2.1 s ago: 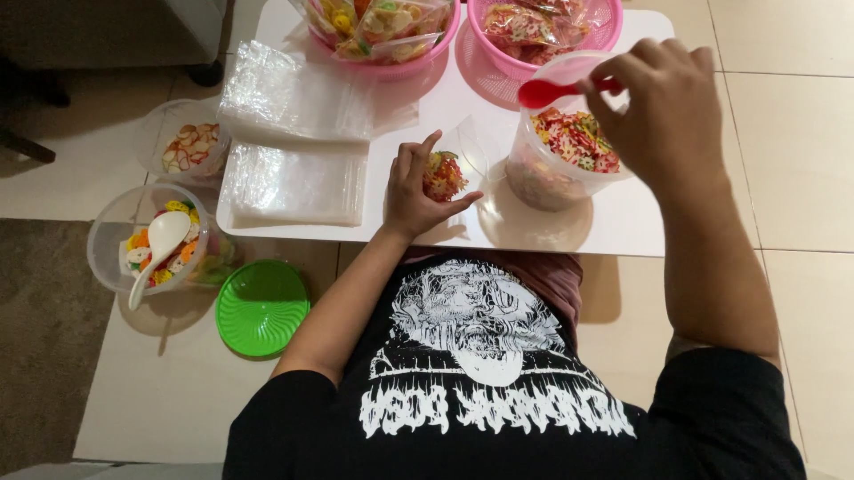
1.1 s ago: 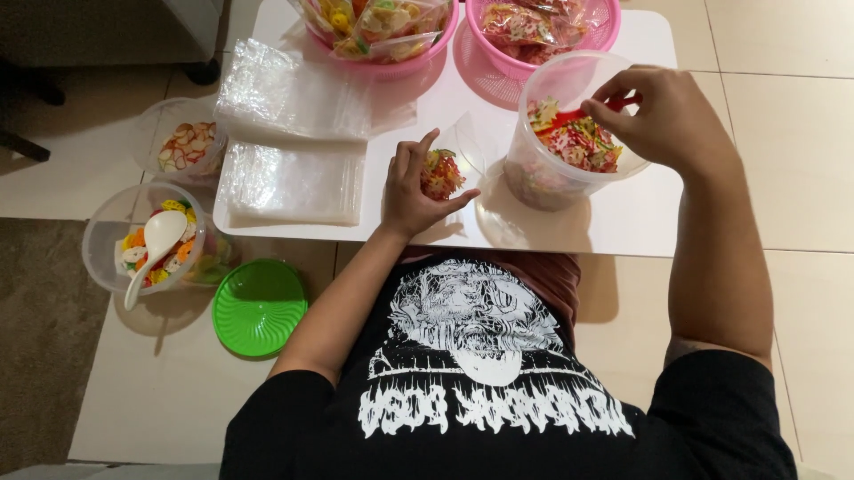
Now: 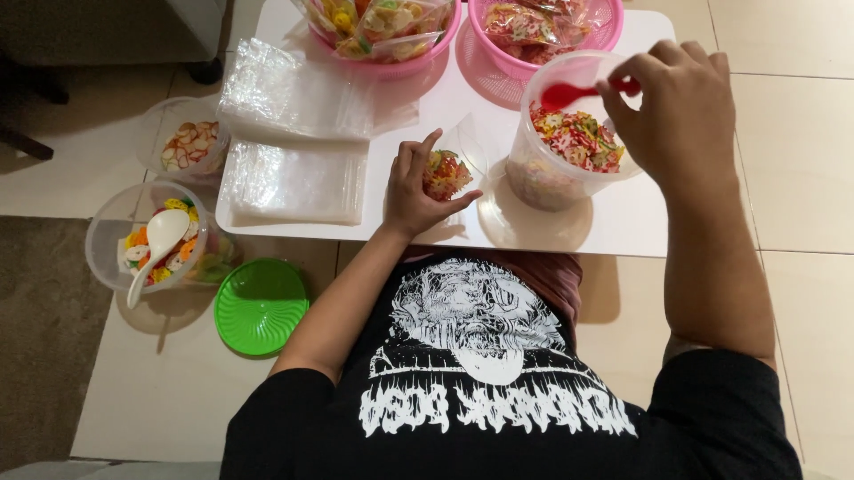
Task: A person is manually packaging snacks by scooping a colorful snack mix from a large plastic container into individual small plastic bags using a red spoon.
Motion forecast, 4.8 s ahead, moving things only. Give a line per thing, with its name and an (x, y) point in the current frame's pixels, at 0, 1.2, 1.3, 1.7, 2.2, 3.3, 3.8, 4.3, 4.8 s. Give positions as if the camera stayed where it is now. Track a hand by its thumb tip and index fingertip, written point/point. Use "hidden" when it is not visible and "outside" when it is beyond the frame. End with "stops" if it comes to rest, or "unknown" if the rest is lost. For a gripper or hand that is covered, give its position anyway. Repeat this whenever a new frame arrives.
red plastic spoon: (580, 92) (582, 128) (573, 122) (578, 105) (562, 95) (582, 115) (573, 92) (584, 85) (578, 121)
right hand: (596, 81)/(617, 83) (582, 126)/(595, 125) (586, 116)/(597, 118) (595, 99)/(603, 103) (584, 89)/(597, 92) (597, 109)/(605, 110) (596, 84)/(608, 91) (602, 75)/(622, 76) (582, 115)/(596, 118)

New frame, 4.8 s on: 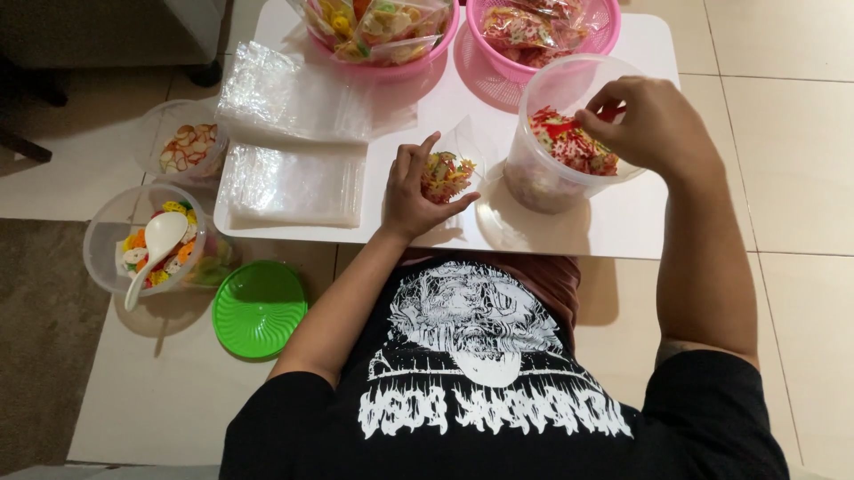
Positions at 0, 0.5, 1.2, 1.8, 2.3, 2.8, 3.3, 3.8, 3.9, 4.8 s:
red plastic spoon: (576, 124) (577, 112) (585, 117) (576, 130) (580, 113) (587, 98) (542, 100) (572, 135) stops
right hand: (580, 118)/(594, 121) (600, 104)/(607, 109) (599, 105)/(613, 104) (587, 122)/(603, 125) (599, 106)/(606, 108) (610, 91)/(621, 96) (555, 93)/(577, 100) (577, 125)/(596, 133) (579, 123)/(594, 125) (585, 125)/(601, 125)

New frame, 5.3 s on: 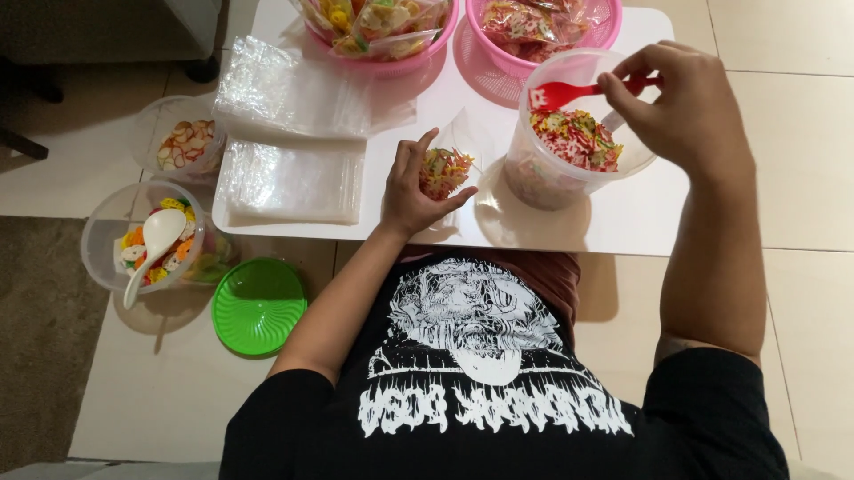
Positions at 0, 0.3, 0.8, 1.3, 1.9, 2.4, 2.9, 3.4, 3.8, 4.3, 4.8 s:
red plastic spoon: (578, 91) (527, 105) (572, 134) (574, 121) (580, 97) (524, 110) (590, 62) (575, 134) (576, 111) stops
right hand: (604, 81)/(615, 86) (545, 94)/(567, 101) (581, 125)/(594, 124) (585, 113)/(600, 116) (604, 86)/(616, 94) (536, 96)/(555, 104) (609, 55)/(627, 59) (577, 130)/(587, 128) (591, 105)/(596, 105) stops

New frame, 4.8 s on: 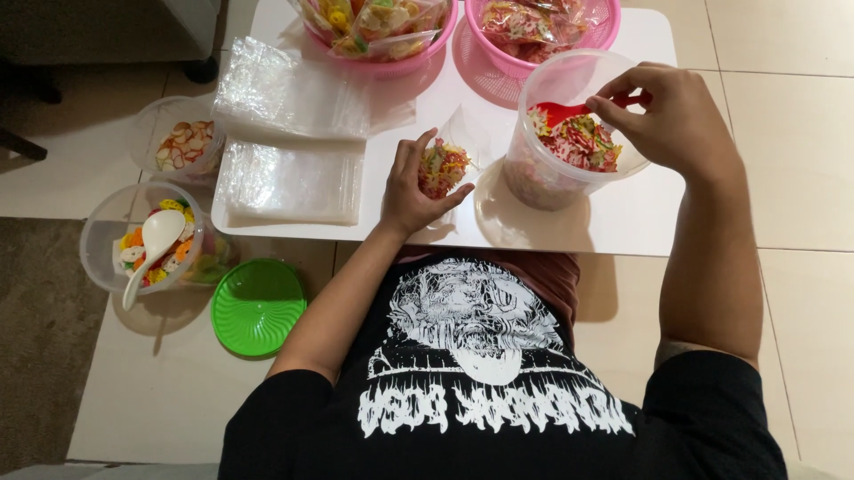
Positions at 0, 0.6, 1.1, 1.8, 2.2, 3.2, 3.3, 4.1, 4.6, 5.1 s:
red plastic spoon: (576, 111) (574, 110) (574, 87) (592, 74) (580, 136) (569, 90) (544, 97) (577, 134) (577, 109) (543, 103)
right hand: (593, 104)/(599, 105) (594, 105)/(601, 109) (601, 84)/(610, 90) (603, 77)/(617, 80) (581, 134)/(593, 133) (591, 83)/(604, 87) (560, 89)/(575, 91) (576, 132)/(585, 131) (598, 101)/(605, 106) (561, 95)/(576, 98)

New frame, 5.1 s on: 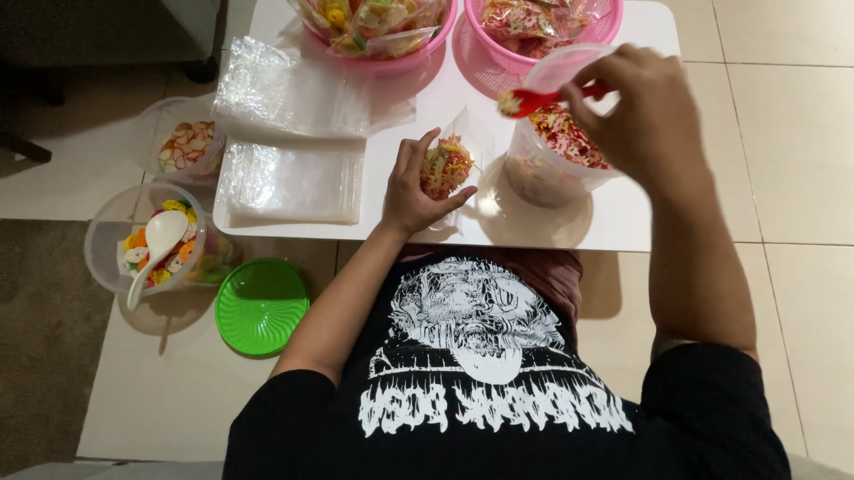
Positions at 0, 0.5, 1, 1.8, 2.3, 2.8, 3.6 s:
red plastic spoon: (544, 99) (589, 124) (577, 109) (538, 93) (593, 140) (582, 116) (596, 136)
right hand: (562, 90)/(578, 93) (601, 113)/(619, 112) (591, 105)/(593, 107) (556, 89)/(576, 91) (590, 147)/(595, 151) (604, 109)/(610, 109) (588, 143)/(600, 139)

